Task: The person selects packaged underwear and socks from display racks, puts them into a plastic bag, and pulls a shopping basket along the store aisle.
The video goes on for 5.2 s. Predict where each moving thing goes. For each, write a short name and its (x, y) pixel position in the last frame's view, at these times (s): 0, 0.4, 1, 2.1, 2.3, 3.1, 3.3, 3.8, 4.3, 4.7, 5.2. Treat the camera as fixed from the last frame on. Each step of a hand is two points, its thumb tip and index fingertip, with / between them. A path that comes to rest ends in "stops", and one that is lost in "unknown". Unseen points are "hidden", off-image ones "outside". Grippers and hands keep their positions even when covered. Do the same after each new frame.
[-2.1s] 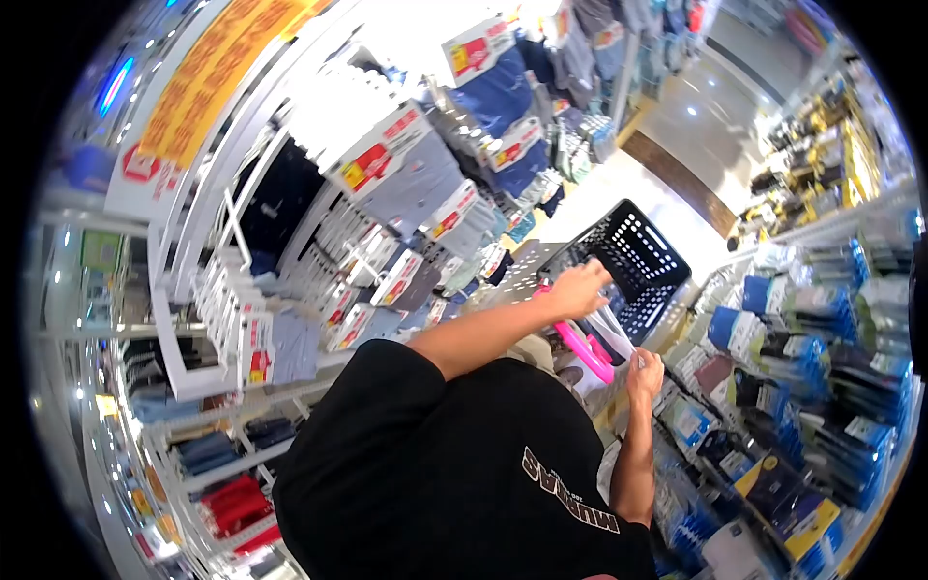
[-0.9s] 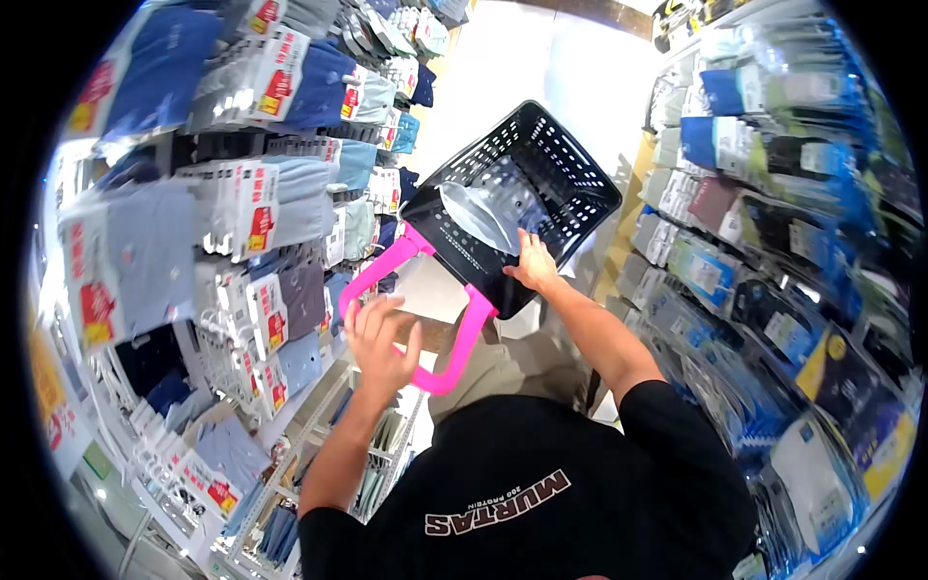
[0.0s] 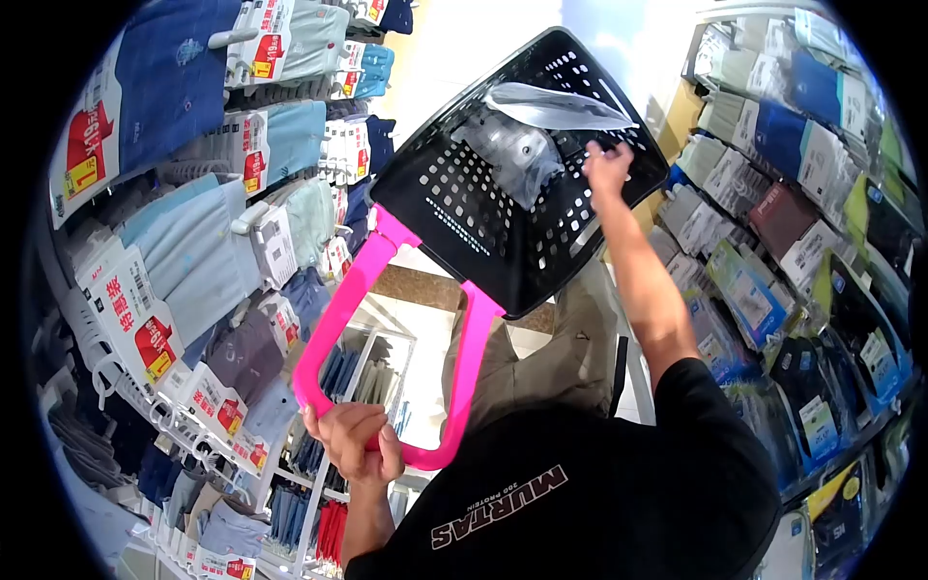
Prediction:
black shopping basket with pink handle: (515, 181) (511, 143) (532, 157) (499, 198) (504, 153) (523, 56) stops
empty clear plastic bag: (558, 106) (454, 66) stops
printed translucent plastic bag of underwear: (515, 154) (512, 141) (520, 137) hidden hidden hidden outside outside outside outside outside
left hand: (387, 423)/(382, 419) (379, 428)/(372, 430) (388, 424)/(386, 420) (462, 484)/(453, 452) (518, 477)/(502, 445) (294, 492)/(295, 478) (268, 551)/(268, 511) (328, 494)/(339, 482) (341, 538)/(355, 529) (368, 531)/(379, 519) (389, 503)/(400, 498)
right hand: (590, 143)/(617, 144) (525, 183)/(536, 187) (526, 163)/(527, 166) unknown

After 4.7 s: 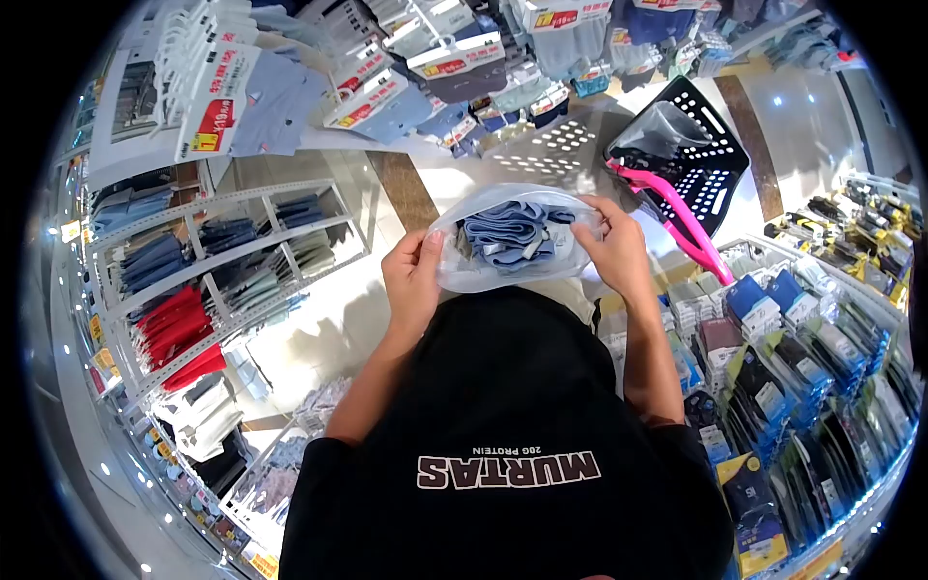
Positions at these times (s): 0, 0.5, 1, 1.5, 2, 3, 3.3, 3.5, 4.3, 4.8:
printed translucent plastic bag of underwear: (513, 236) (506, 223) (580, 228) (573, 201) (555, 233) (522, 232) (511, 232) (491, 223) (428, 186) (408, 193)
blue underwear pack: hidden hidden hidden hidden hidden hidden hidden hidden (501, 143) outside
left hand: (435, 233)/(447, 238) (448, 244)/(448, 255) (571, 207)/(564, 192) (532, 182)/(538, 192) (502, 234)/(492, 229) (525, 207)/(517, 232) (518, 224)/(509, 243) (509, 204)/(503, 225) (411, 154)/(414, 178) (389, 167)/(395, 192)
right hand: (578, 227)/(589, 198) (572, 197)/(570, 191) (582, 201)/(574, 198) (630, 193)/(636, 188) (581, 176)/(584, 167) (528, 219)/(527, 215) (511, 230)/(521, 226) (513, 222)/(522, 221) (531, 135)/(537, 105) outside

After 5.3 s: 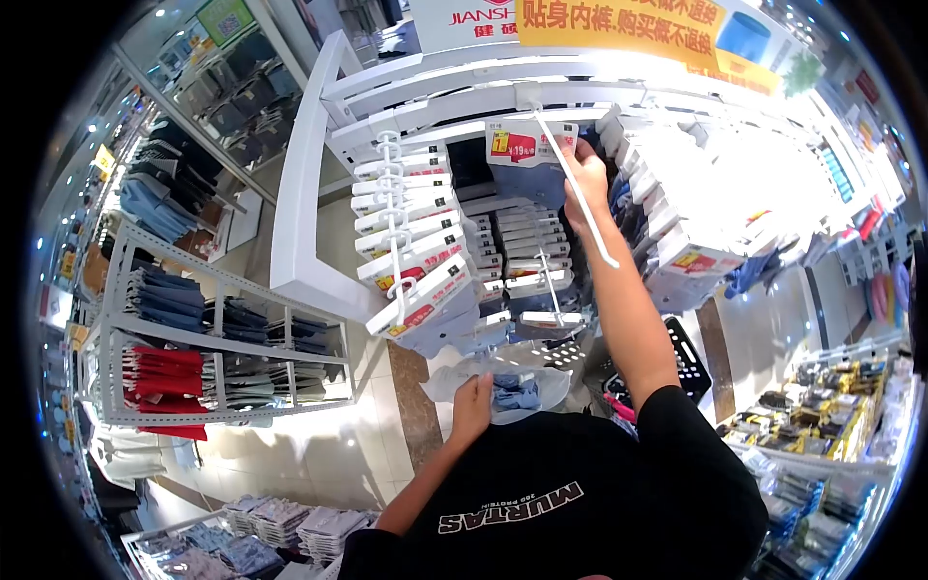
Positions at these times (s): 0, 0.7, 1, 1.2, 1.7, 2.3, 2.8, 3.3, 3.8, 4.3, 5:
printed translucent plastic bag of underwear: (502, 389) (516, 374) (503, 378) (502, 386) (495, 399) (489, 399) (504, 401) (493, 400) (500, 397) (494, 396) (501, 404)
blue underwear pack: hidden hidden hidden hidden (521, 390) (589, 251) (529, 174) stops
blue underwear pack: hidden hidden hidden hidden hidden hidden hidden hidden hidden (518, 394) (577, 244)
left hand: (489, 375)/(486, 395) (496, 366)/(500, 388) (511, 370)/(512, 387) (524, 386)/(523, 403) (478, 372)/(476, 391) (470, 379)/(468, 397) (482, 389)/(484, 409) (477, 383)/(479, 402) (516, 391)/(514, 408) (491, 379)/(491, 397) (480, 387)/(481, 404)
right hand: (556, 137)/(553, 137) (544, 369)/(535, 363) (513, 387)/(509, 381) (510, 396)/(509, 392) (543, 397)/(540, 382) (625, 246)/(625, 226) (550, 149)/(549, 139) (517, 365)/(513, 355) (500, 409)/(504, 402) (520, 393)/(524, 382) (631, 227)/(621, 208)

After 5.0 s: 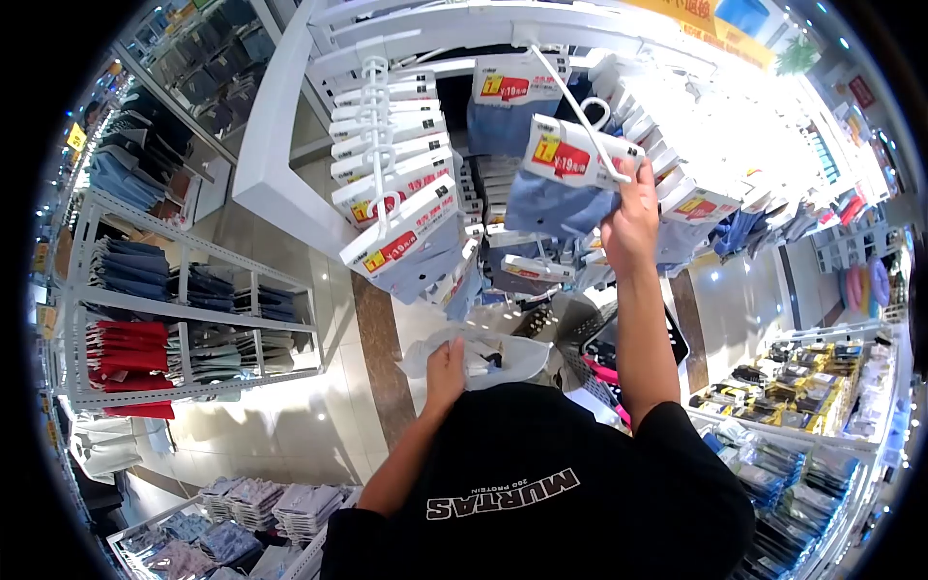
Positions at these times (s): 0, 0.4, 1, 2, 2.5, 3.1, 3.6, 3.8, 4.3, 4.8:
blue underwear pack: (571, 178) (517, 113) (514, 151) (514, 151) (514, 151) (514, 151) hidden hidden hidden hidden
gray-beige underwear pack: hidden hidden hidden hidden (481, 335) (575, 197) (528, 137) (524, 164) stops
black underwear pack: hidden hidden hidden hidden hidden (483, 342) (491, 348) (481, 342) (495, 334) (513, 324)
left hand: (458, 341)/(459, 360) (469, 346)/(469, 367) (464, 333)/(468, 356) (462, 338)/(467, 362) (440, 324)/(451, 345) (448, 333)/(463, 343) (463, 337)/(467, 361) (457, 332)/(464, 356) (457, 332)/(466, 355) (447, 324)/(453, 348)
right hand: (630, 161)/(618, 145) (560, 90)/(562, 85) (499, 354)/(493, 348) (487, 347)/(483, 339) (505, 338)/(500, 322) (633, 175)/(623, 161) (566, 115)/(580, 102) (529, 244)/(529, 231) (475, 354)/(477, 341) (552, 309)/(552, 298)

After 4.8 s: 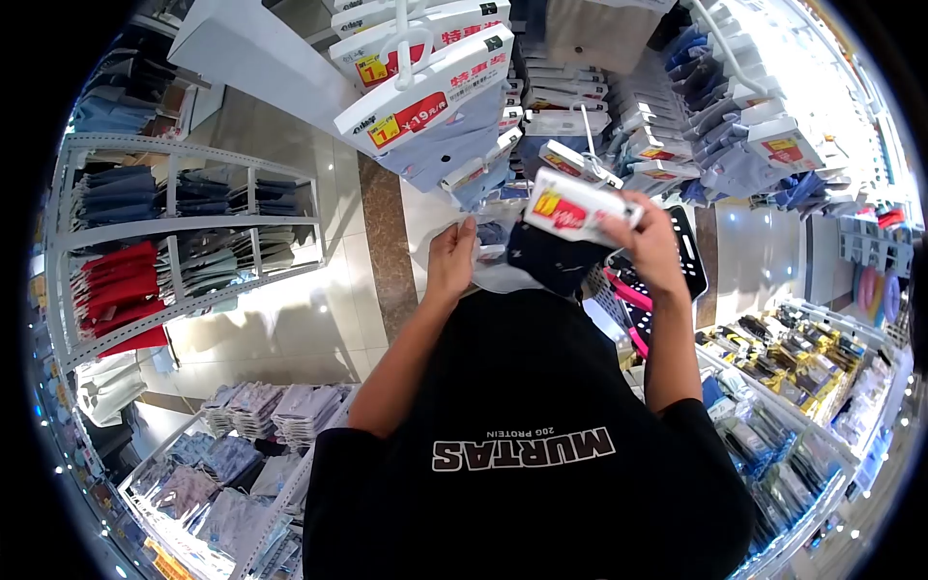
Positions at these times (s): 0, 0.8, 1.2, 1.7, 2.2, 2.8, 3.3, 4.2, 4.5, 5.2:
printed translucent plastic bag of underwear: (499, 254) (515, 258) (508, 255) (509, 258) (506, 254) (518, 257) (514, 257) (509, 264) (502, 249) (528, 253)
black underwear pack: (568, 232) (628, 15) (610, 26) (610, 26) (610, 26) hidden hidden hidden hidden hidden
blue underwear pack: hidden hidden hidden hidden (566, 230) (616, 36) (605, 65) (605, 65) (605, 65) hidden
blue underwear pack: hidden hidden hidden hidden hidden hidden hidden (507, 254) (615, 205) (627, 55)
left hand: (469, 219)/(473, 247) (461, 226)/(477, 246) (472, 224)/(479, 247) (497, 225)/(502, 253) (466, 219)/(472, 249) (463, 224)/(476, 246) (464, 229)/(480, 252) (467, 224)/(470, 252) (466, 218)/(468, 246) (476, 221)/(487, 246)
right hand: (603, 217)/(602, 204) outside (578, 157)/(581, 134) (497, 266)/(491, 251) (587, 213)/(582, 200) (658, 20)/(651, 13) (562, 202)/(562, 181) (524, 259)/(525, 241) (662, 194)/(647, 176) (694, 38)/(670, 27)

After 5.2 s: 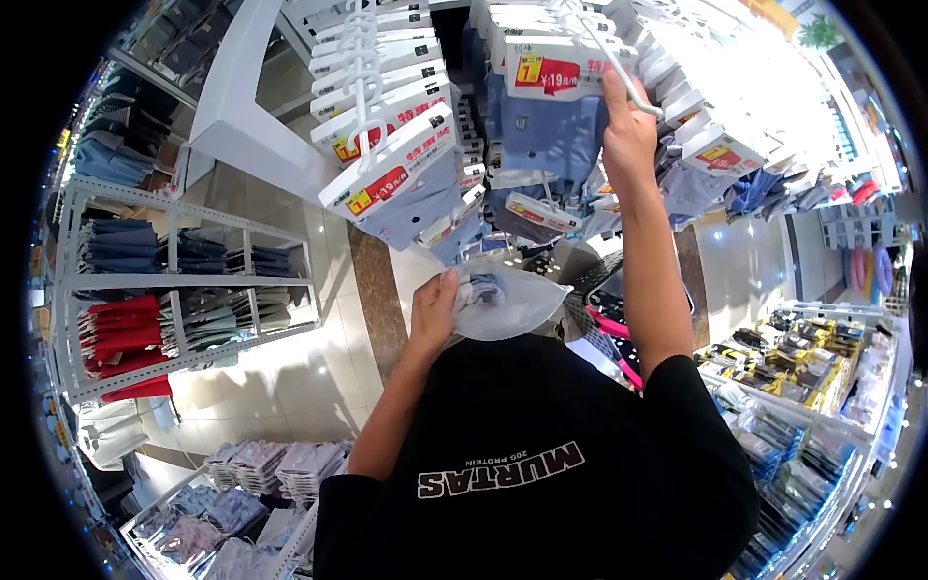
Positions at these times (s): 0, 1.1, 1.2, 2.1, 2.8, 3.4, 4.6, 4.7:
printed translucent plastic bag of underwear: (500, 297) (492, 305) (486, 305) (498, 301) (508, 301) (498, 296) (526, 321) (528, 320)
blue underwear pack: hidden hidden hidden (509, 288) (588, 118) (557, 107) stops
left hand: (450, 272)/(463, 294) (507, 293)/(510, 320) (504, 295)/(506, 322) (453, 271)/(454, 292) (467, 282)/(471, 306) (478, 278)/(478, 304) (538, 304)/(534, 322) (537, 302)/(533, 319)
right hand: (614, 74)/(596, 69) (478, 304)/(479, 297) (481, 305)/(482, 298) (535, 289)/(533, 279) (651, 96)/(627, 77) (524, 259)/(529, 246) (515, 313)/(516, 308) (517, 311)/(519, 305)

